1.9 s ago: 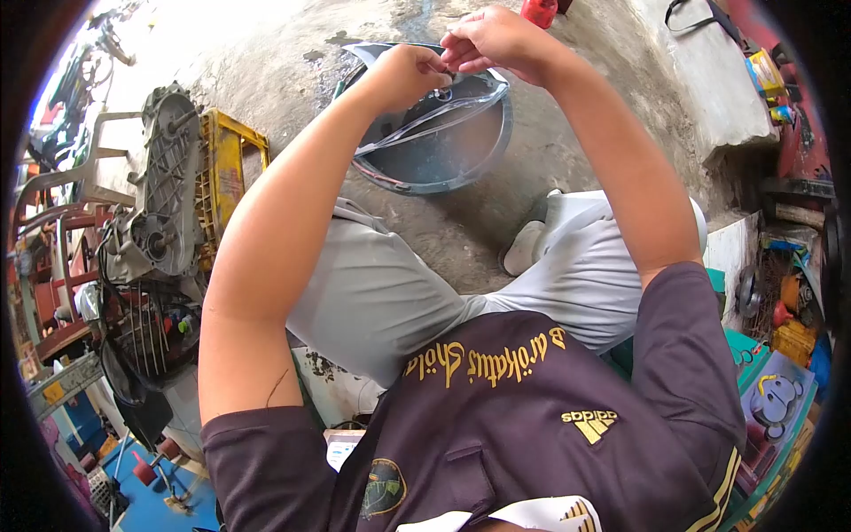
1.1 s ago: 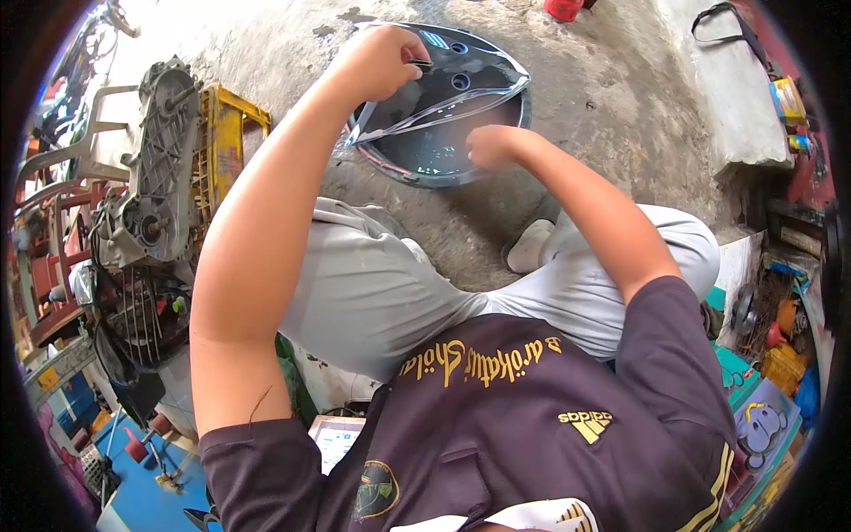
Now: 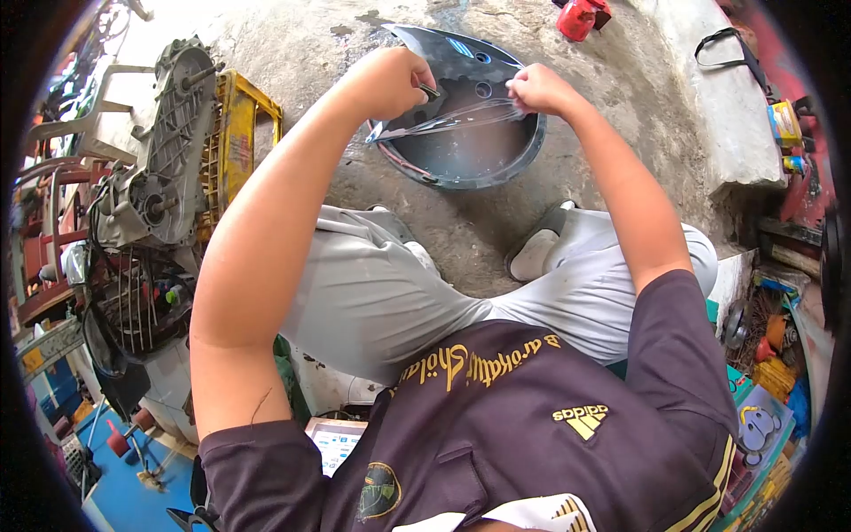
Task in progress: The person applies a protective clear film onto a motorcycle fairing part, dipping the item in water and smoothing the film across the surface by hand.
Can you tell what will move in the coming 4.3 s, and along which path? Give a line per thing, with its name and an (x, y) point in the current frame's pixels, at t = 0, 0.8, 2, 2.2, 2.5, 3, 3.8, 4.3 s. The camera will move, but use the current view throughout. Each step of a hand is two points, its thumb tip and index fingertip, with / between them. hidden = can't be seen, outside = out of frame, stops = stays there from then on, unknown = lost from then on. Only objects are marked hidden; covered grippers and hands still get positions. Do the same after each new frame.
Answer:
small dark sandpaper piece: (428, 92) (436, 100) (428, 106) (429, 110) (431, 108) (430, 113) (436, 111) (436, 107)
left hand: (420, 100)/(426, 87) (431, 108)/(434, 94) (419, 113)/(425, 102) (421, 115)/(428, 103) (423, 116)/(429, 104) (423, 120)/(428, 109) (428, 119)/(434, 108) (427, 115)/(433, 102)
right hand: (497, 86)/(502, 102) (496, 128)/(500, 113) (480, 135)/(488, 123) (508, 117)/(516, 111) (490, 128)/(496, 117) (496, 122)/(504, 116) (466, 160)/(477, 157) (460, 142)/(462, 137)

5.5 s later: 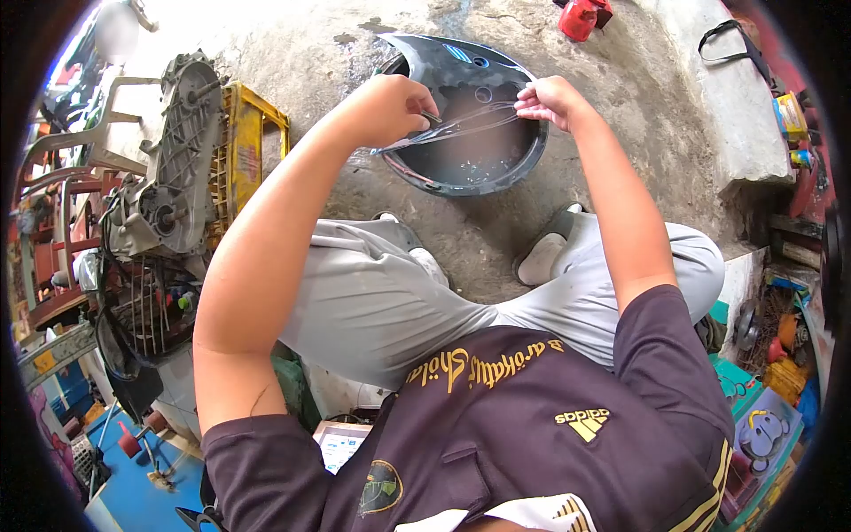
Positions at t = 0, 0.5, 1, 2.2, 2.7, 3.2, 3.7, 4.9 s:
small dark sandpaper piece: (431, 117) (433, 115) (434, 113) (458, 78) (464, 29) (426, 22) (461, 3) (499, 1)
left hand: (421, 126)/(429, 113) (424, 123)/(431, 111) (426, 122)/(431, 108) (448, 89)/(445, 77) (453, 46)/(449, 38) (422, 36)/(413, 27) (455, 26)/(437, 18) outside
right hand: (526, 84)/(517, 96) (510, 91)/(505, 104) (500, 98)/(495, 108) (469, 80)/(470, 82) (477, 30)/(472, 29) (441, 10)/(435, 12) outside outside

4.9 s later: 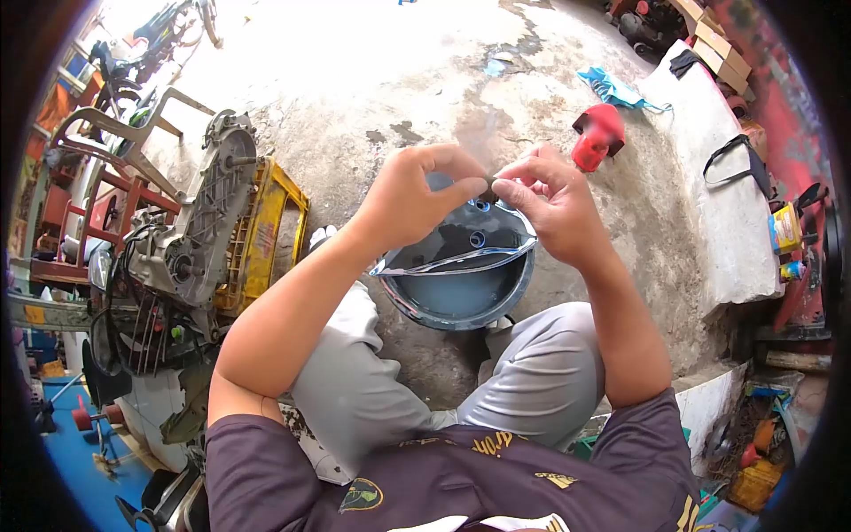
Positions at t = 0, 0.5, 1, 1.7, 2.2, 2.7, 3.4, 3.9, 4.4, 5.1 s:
small dark sandpaper piece: (489, 190) (498, 188) (487, 196) (474, 178) (479, 177) (474, 195) (473, 189) (476, 191) (479, 189) (475, 197)
left hand: (477, 187)/(476, 180) (484, 191)/(481, 183) (474, 196)/(471, 186) (460, 174)/(457, 168) (462, 180)/(462, 173) (461, 196)/(463, 187) (459, 195)/(460, 186) (460, 196)/(457, 191) (464, 194)/(460, 186) (464, 202)/(459, 193)
right hand: (498, 190)/(499, 183) (505, 192)/(504, 183) (496, 207)/(498, 194) (472, 205)/(479, 194) (482, 195)/(487, 190) (480, 217)/(482, 207) (484, 209)/(486, 192) stops

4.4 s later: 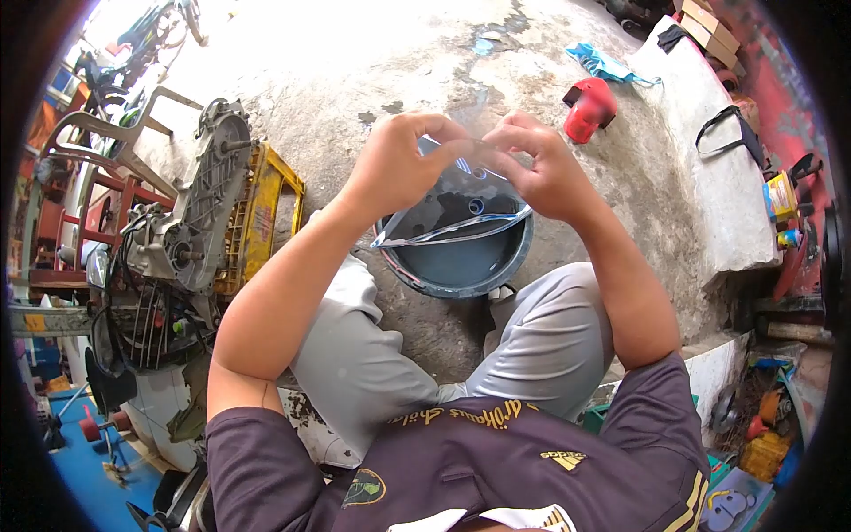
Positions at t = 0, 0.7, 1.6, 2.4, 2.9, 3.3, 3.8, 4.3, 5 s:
small dark sandpaper piece: (477, 145) (475, 154) (476, 155) (478, 155) (477, 158) (486, 160) (527, 148) (536, 194) (536, 182)
left hand: (463, 149)/(459, 144) (464, 158)/(458, 151) (462, 160)/(458, 153) (468, 161)/(465, 154) (463, 166)/(459, 159) (460, 176)/(446, 147) (399, 200)/(384, 168) (444, 199)/(457, 154) (474, 209)/(489, 161)
right hand: (485, 160)/(484, 147) (484, 164)/(482, 153) (484, 163)/(482, 153) (487, 164)/(485, 154) (483, 167)/(483, 159) (495, 163)/(499, 160) (530, 156)/(535, 147) (538, 201)/(542, 189) (534, 190)/(535, 179)

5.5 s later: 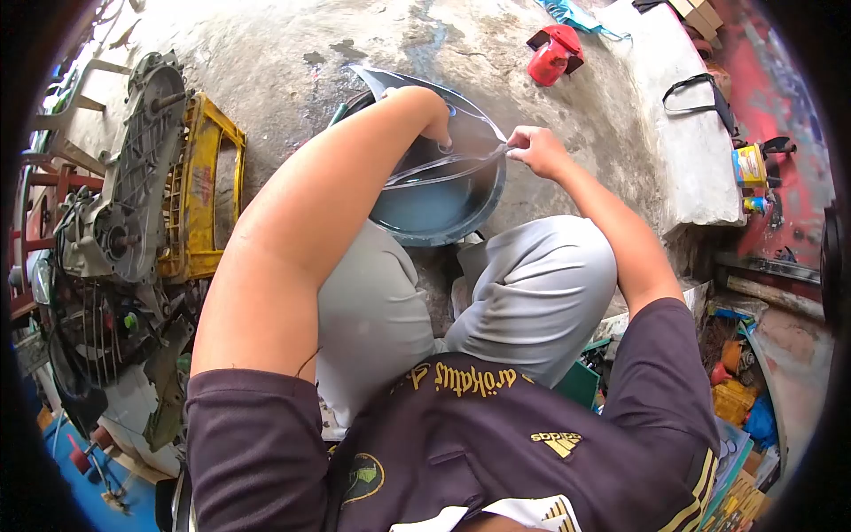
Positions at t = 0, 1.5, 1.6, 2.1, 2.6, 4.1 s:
left hand: (443, 149)/(443, 113) (438, 140)/(442, 114) (437, 139)/(441, 114) (427, 142)/(443, 111) (399, 152)/(445, 109) (431, 157)/(451, 115)

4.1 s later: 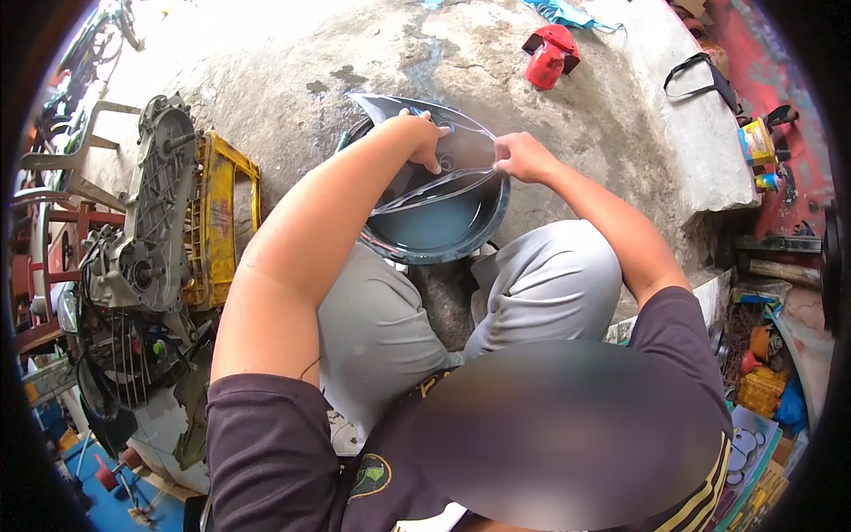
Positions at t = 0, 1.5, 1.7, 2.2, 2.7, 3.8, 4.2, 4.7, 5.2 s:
left hand: (435, 175)/(451, 132) (434, 168)/(449, 129) (430, 167)/(449, 130) (421, 159)/(436, 120) (421, 157)/(434, 126) (425, 158)/(435, 128) stops

